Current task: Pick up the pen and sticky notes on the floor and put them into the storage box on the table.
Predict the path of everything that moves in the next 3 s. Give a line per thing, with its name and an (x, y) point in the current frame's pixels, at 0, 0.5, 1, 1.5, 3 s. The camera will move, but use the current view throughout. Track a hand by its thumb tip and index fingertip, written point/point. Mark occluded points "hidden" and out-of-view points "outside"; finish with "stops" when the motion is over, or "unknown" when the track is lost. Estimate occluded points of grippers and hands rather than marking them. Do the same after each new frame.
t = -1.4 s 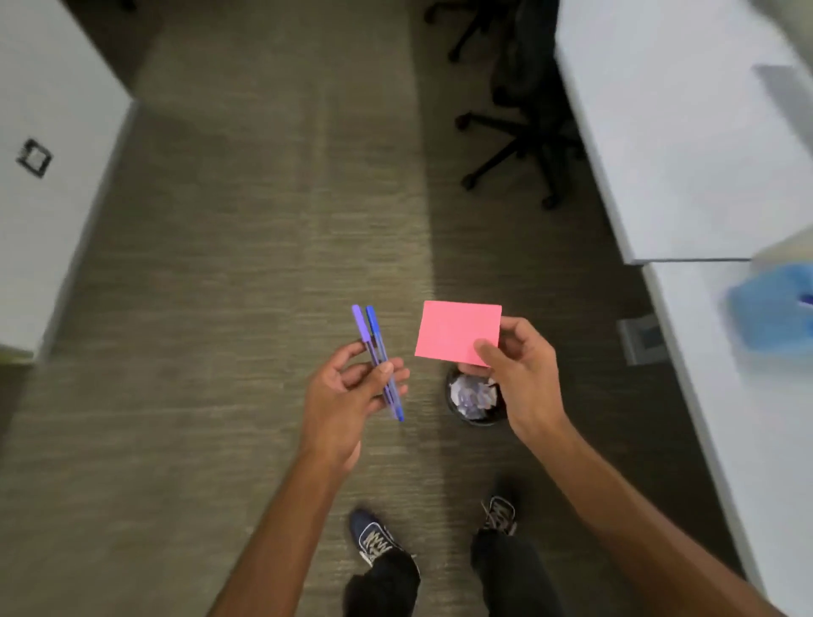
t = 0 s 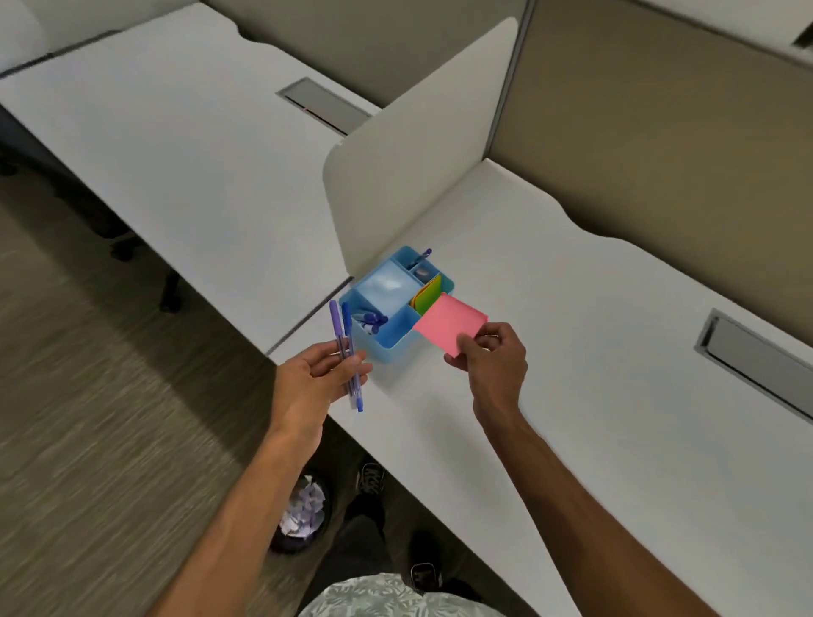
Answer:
pink sticky note pad: (450, 324) (450, 296) (443, 295) (430, 284) (430, 284)
pair of blue and purple pens: (348, 355) (360, 317) (373, 321) (390, 331) (412, 254)
left hand: (359, 360)/(353, 342) (365, 314)/(365, 303) (379, 319)/(378, 308) (392, 333)/(395, 324) (378, 301)/(358, 262)
right hand: (462, 340)/(473, 335) (459, 301)/(470, 294) (440, 286)/(457, 293) (396, 299)/(395, 292) (426, 234)/(430, 229)

